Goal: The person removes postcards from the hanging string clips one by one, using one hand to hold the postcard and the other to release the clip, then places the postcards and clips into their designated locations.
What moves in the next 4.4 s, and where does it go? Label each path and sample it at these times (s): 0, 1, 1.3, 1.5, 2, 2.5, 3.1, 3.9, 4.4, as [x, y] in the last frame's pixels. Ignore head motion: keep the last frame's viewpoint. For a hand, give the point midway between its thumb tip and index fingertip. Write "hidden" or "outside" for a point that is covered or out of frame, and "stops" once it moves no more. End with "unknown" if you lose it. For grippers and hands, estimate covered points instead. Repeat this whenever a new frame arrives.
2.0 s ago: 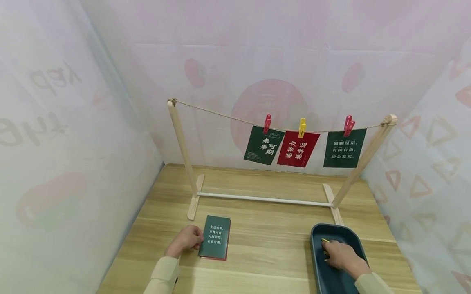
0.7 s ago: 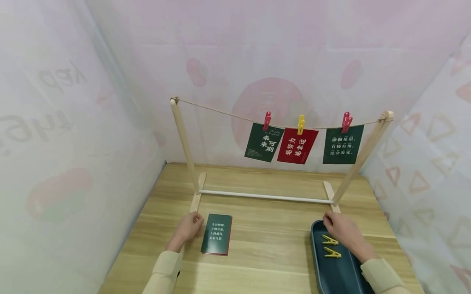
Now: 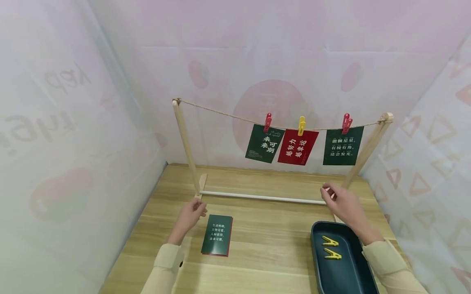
left hand: [200, 204] [210, 185] [216, 177] [219, 173] [224, 163] [230, 154] [237, 150] [242, 153] [243, 158]
right hand: [315, 191] [302, 159] [295, 150] [291, 145] [280, 132] [272, 120] [263, 114] [259, 116] [258, 118]

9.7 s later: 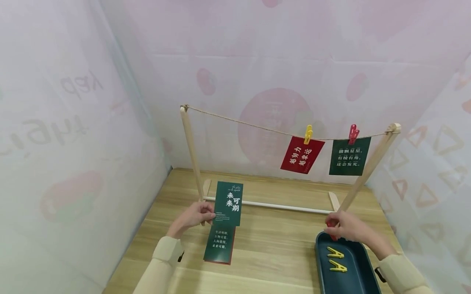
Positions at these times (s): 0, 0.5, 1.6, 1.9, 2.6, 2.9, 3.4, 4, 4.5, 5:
green postcard with large white characters: [228, 204] [224, 218] [220, 233] [219, 238] [219, 240] stops
red plastic clip: [333, 231] [338, 249] hidden hidden hidden [340, 282] stops
left hand: [208, 215] [204, 228] [201, 242] [200, 246] [200, 248] [198, 247] [197, 246] [199, 237] [202, 219] [206, 206]
right hand: [317, 228] [322, 247] [326, 272] [325, 274] [322, 275] [327, 268] [328, 259] [329, 247] [332, 216] [331, 196]

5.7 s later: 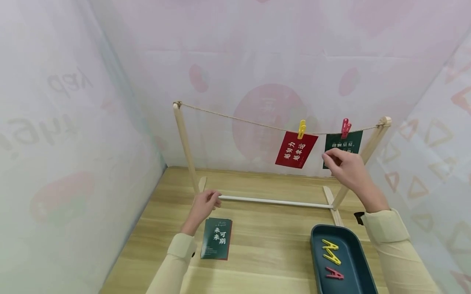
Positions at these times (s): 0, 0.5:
right hand: [316, 158] [311, 143]

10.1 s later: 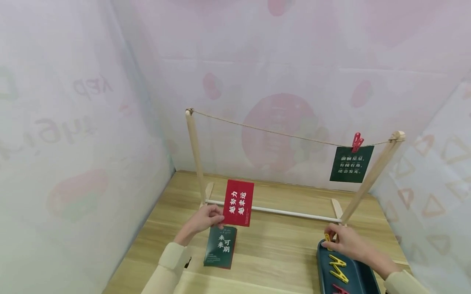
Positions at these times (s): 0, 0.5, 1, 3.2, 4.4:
red postcard with white characters: [238, 203] [231, 210] [228, 221] [219, 242] [220, 243]
yellow plastic clip: [328, 241] [331, 257] [336, 281] hidden outside
left hand: [219, 217] [212, 223] [208, 234] [199, 254] [200, 240]
right hand: [316, 240] [319, 258] [323, 277] [324, 290] [326, 241]

